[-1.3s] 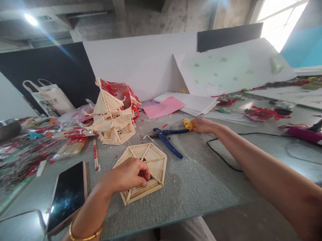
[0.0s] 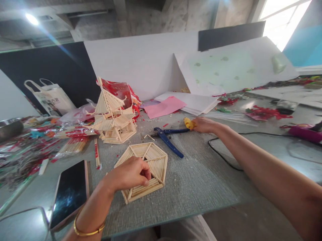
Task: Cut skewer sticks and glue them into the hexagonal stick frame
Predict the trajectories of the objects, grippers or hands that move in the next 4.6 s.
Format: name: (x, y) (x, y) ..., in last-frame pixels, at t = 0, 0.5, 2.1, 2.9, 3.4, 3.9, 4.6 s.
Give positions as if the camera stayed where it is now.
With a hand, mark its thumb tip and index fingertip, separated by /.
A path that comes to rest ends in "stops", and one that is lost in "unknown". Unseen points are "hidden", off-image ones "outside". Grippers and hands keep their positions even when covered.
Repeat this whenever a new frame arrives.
right hand: (193, 130)/(193, 129) (192, 130)/(193, 129) (193, 130)/(193, 129) (192, 129)/(194, 128) (194, 130)/(194, 129) (194, 130)/(194, 129) (170, 174)/(165, 176)

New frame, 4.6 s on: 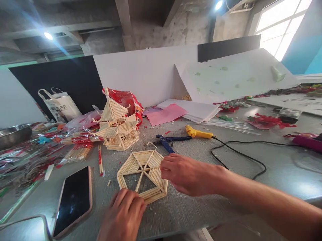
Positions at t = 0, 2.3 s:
hexagonal stick frame: (143, 175) (146, 203)
left hand: (140, 206)/(143, 210) (111, 229)/(114, 211)
right hand: (172, 183)/(167, 185) (133, 213)/(133, 208)

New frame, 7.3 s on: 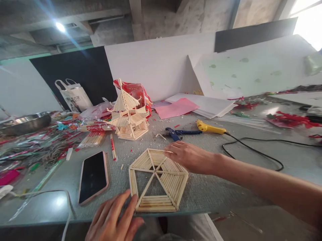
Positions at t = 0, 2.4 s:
hexagonal stick frame: (157, 179) (140, 140)
right hand: (173, 158)/(166, 159) (130, 117)/(134, 121)

